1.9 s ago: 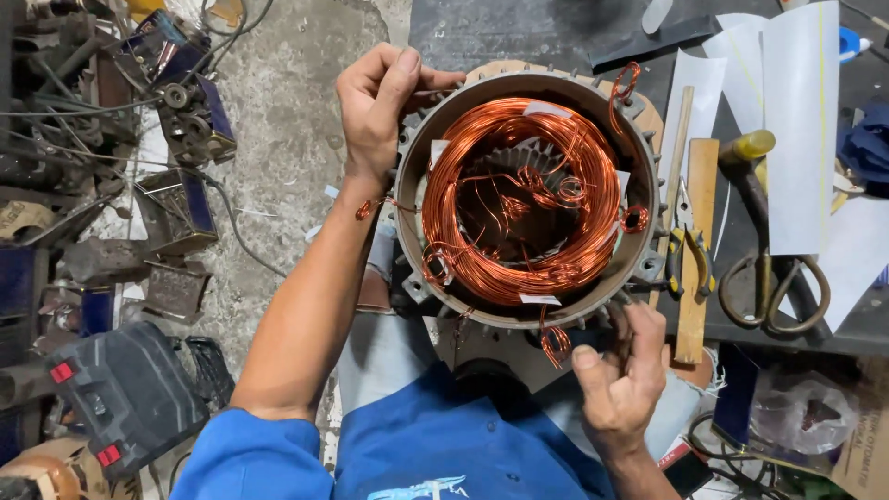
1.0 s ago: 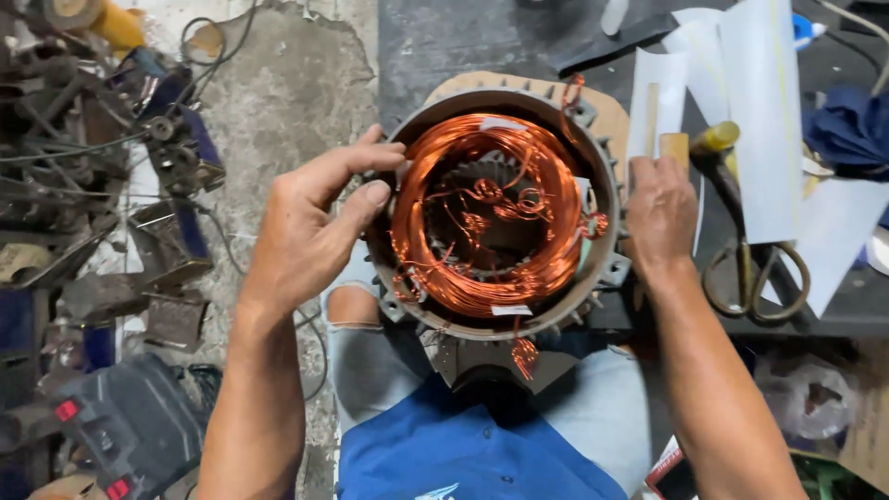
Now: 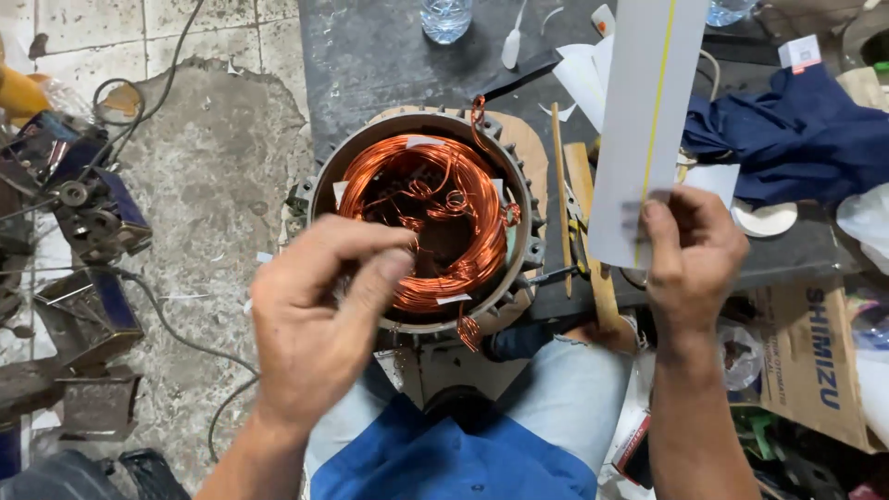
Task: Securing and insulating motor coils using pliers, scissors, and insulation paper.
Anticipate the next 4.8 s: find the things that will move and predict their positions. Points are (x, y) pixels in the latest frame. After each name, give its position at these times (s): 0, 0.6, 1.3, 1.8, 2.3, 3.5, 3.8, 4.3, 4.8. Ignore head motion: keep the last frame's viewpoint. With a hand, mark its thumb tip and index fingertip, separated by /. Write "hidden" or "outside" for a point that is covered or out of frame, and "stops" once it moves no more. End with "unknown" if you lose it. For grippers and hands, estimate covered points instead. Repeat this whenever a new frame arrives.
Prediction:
white insulation paper strip: (650, 111) (119, 360) (118, 355) (236, 438) (287, 403) (245, 307) (227, 293) (188, 263) (228, 193)
wide flat wooden slat: (590, 236) (590, 236) (602, 222) stops
left hand: (417, 263)/(421, 230) (63, 348)/(62, 291) (144, 339)/(123, 314) (334, 420)/(311, 421) (396, 412)/(425, 410) (248, 311)/(292, 281) (243, 298)/(294, 259) (225, 268)/(285, 231) (229, 197)/(247, 187)
right hand: (648, 208)/(648, 196) (593, 331)/(589, 321) (630, 298)/(645, 270) (467, 488)/(449, 418) (456, 422)/(446, 422) (525, 181)/(507, 132) (515, 187)/(502, 133) (514, 217)/(520, 158) (521, 276)/(544, 214)

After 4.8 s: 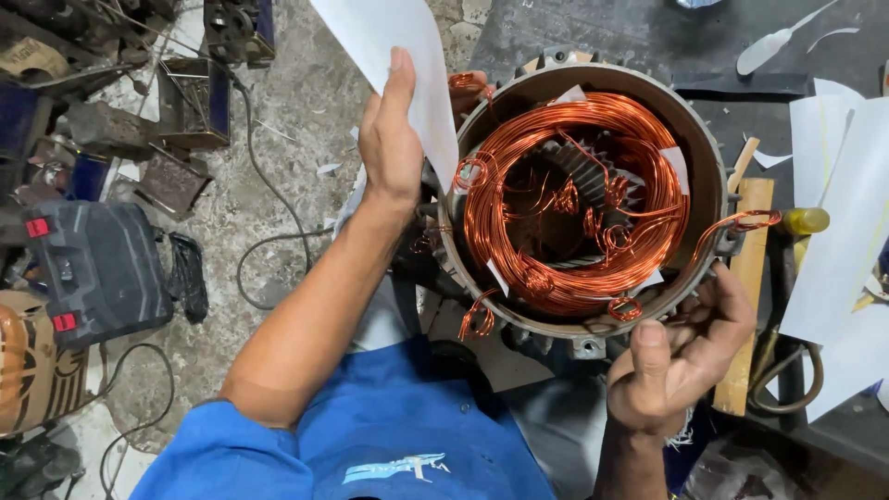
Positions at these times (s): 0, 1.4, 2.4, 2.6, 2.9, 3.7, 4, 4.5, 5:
motor stator with copper coils: (583, 201) (565, 209) stops
white insulation paper strip: (396, 56) (332, 212) (691, 391) (698, 359) (765, 300) (638, 319) (612, 313) (542, 318) (529, 333)
large metal scissors: (781, 347) (781, 347) (822, 415) (839, 498) outside outside outside outside (689, 489)
left hand: (398, 61)/(409, 59) (425, 284)/(439, 247) (660, 491)/(662, 487) (702, 485)/(696, 462) (831, 444)/(801, 390) (833, 443)/(791, 369) (803, 424)/(764, 346) (743, 392)/(711, 383) (728, 396)/(706, 390)
right hand: (655, 325)/(721, 271) (729, 389)/(752, 373) (828, 464)/(842, 471) outside outside outside outside outside outside

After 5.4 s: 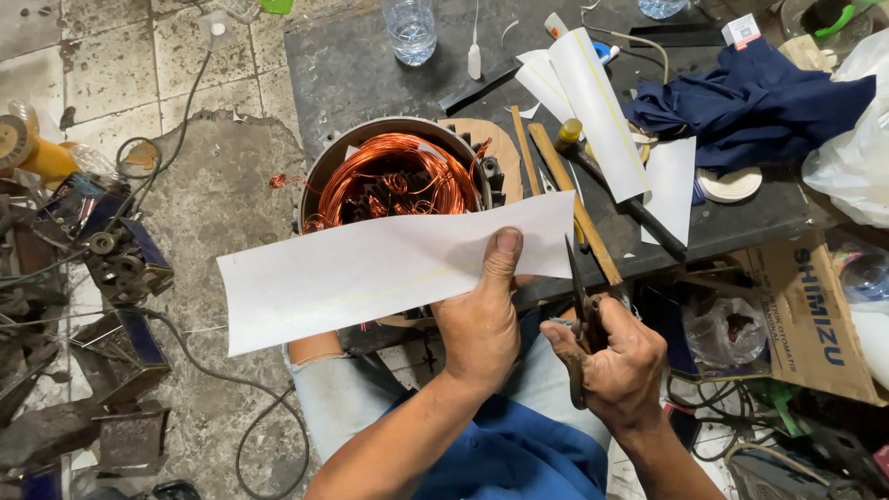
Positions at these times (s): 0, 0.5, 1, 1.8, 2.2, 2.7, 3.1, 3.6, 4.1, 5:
white insulation paper strip: (396, 267) (400, 253) (401, 220) (464, 198) (485, 203) (494, 210) (551, 245) (562, 297) (559, 297) (533, 331)
large metal scissors: (581, 308) (588, 308) (591, 313) (595, 319) (596, 323) (595, 325) (642, 319) (617, 322) (611, 322) (605, 329)
left hand: (514, 234)/(508, 236) (533, 246)/(530, 254) (540, 261)/(527, 269) (559, 286)/(543, 270) (560, 300)/(545, 278) (558, 314)/(549, 287) (577, 323)/(555, 333) (569, 273)/(535, 309) (568, 277)/(549, 307) (553, 312)/(528, 331)
right hand: (545, 329)/(578, 332) (556, 322)/(578, 335) (560, 326)/(581, 333) (554, 331)/(589, 346) (568, 339)/(596, 357) (576, 339)/(603, 359) (591, 341)/(596, 353) (584, 353)/(599, 328) (579, 356)/(599, 330) (587, 371)/(603, 364)

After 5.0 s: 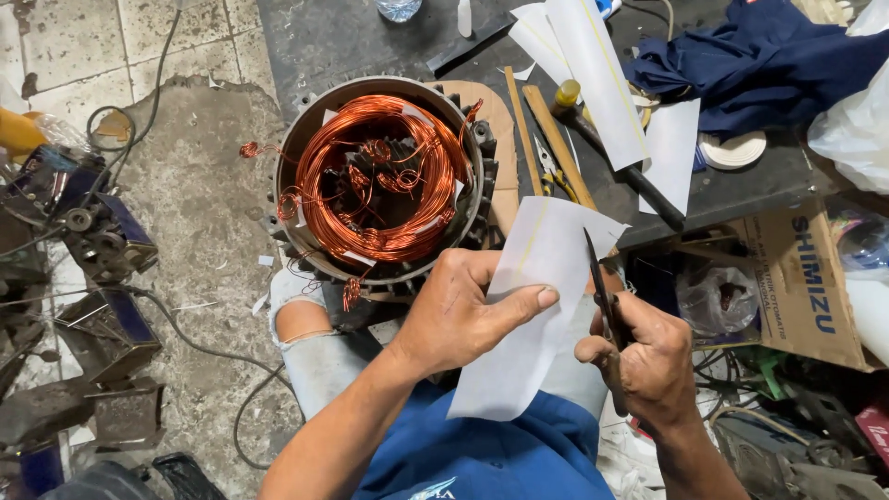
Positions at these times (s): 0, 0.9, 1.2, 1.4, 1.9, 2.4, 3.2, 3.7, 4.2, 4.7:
white insulation paper strip: (528, 312) (470, 376) (451, 384) (441, 387) (515, 290) (450, 212) (409, 243) (402, 253) (402, 249) (407, 225)
large metal scissors: (604, 308) (599, 328) (593, 330) (590, 336) (599, 323) (649, 260) (574, 313) (574, 307) (585, 309) (598, 319)
left hand: (550, 292)/(523, 312) (530, 343)/(502, 351) (518, 358)/(487, 355) (512, 363)/(482, 359) (526, 263)/(517, 279) (541, 250)/(541, 254) (521, 234)/(508, 227) (519, 238)/(510, 247) (529, 250)/(522, 246) (539, 268)/(532, 273)
right hand: (585, 353)/(600, 343) (588, 371)/(593, 347) (586, 371)/(589, 354) (589, 379)/(584, 363) (613, 373)/(566, 333) (599, 291)/(602, 286) (549, 342)/(571, 324) (544, 342)/(575, 333) (556, 347)/(596, 340) (573, 352)/(612, 345)

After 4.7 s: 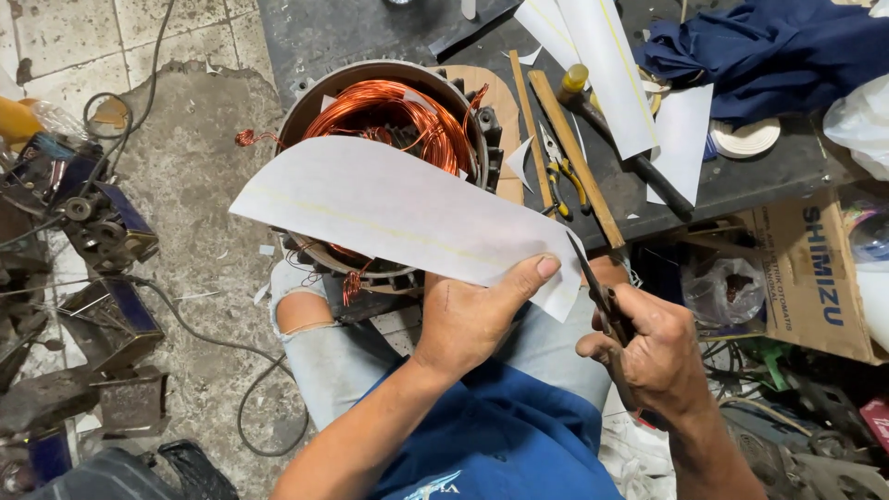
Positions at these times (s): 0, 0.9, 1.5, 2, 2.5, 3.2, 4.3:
white insulation paper strip: (410, 215) (436, 203) (489, 224) (503, 228) (520, 262) (529, 296) (512, 340)
large metal scissors: (606, 312) (603, 313) (596, 314) (597, 315) (595, 324) (582, 320) (590, 317)
left hand: (546, 261)/(538, 266) (551, 288)/(532, 299) (559, 309)/(547, 282) (545, 253)/(528, 277) (555, 276)/(520, 305) (564, 306)/(522, 334) (532, 357)/(516, 358)
right hand: (580, 347)/(620, 339) (576, 346)/(632, 343) (579, 333)/(603, 345) (578, 336)/(603, 348) (568, 346)/(579, 330) (554, 345)/(591, 349) (566, 337)/(599, 351)

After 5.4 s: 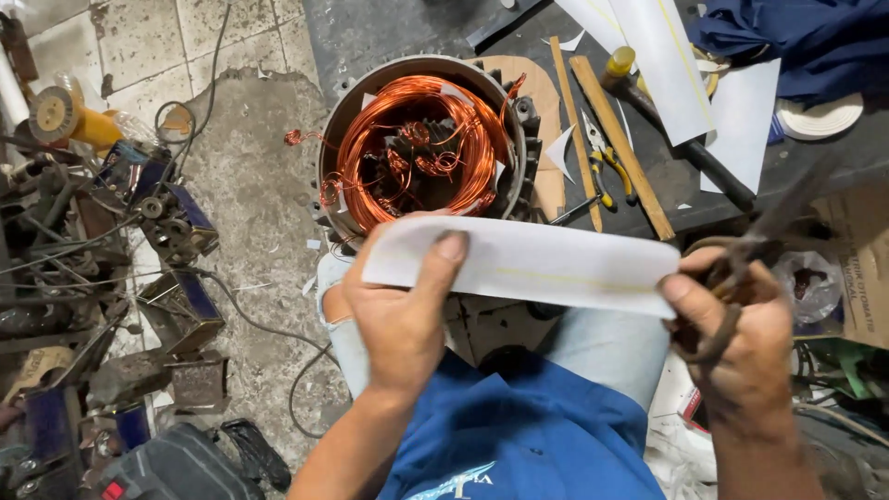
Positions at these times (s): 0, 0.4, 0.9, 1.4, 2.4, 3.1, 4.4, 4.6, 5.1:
white insulation paper strip: (521, 264) (698, 225) (484, 114) (467, 135) (434, 96) (433, 120) (427, 184) (435, 198) (455, 211)
large metal scissors: (736, 261) outside (616, 304) (599, 305) (584, 283) (573, 300) (563, 315) (562, 314) (557, 303)
left hand: (464, 244)/(454, 231) (553, 311)/(546, 316) (558, 250)/(553, 236) (555, 259)/(551, 249) (525, 238)/(525, 230) (483, 250)/(488, 267) (481, 256)/(494, 245) (489, 265)/(500, 252) (504, 279)/(514, 273)
right hand: (668, 287)/(682, 273) (852, 212)/(868, 207) (588, 343)/(632, 338) (568, 348)/(614, 321) (546, 322)/(605, 323) (538, 323)/(572, 331) (526, 323)/(568, 337) (527, 321)/(570, 337) (534, 340)/(570, 339)

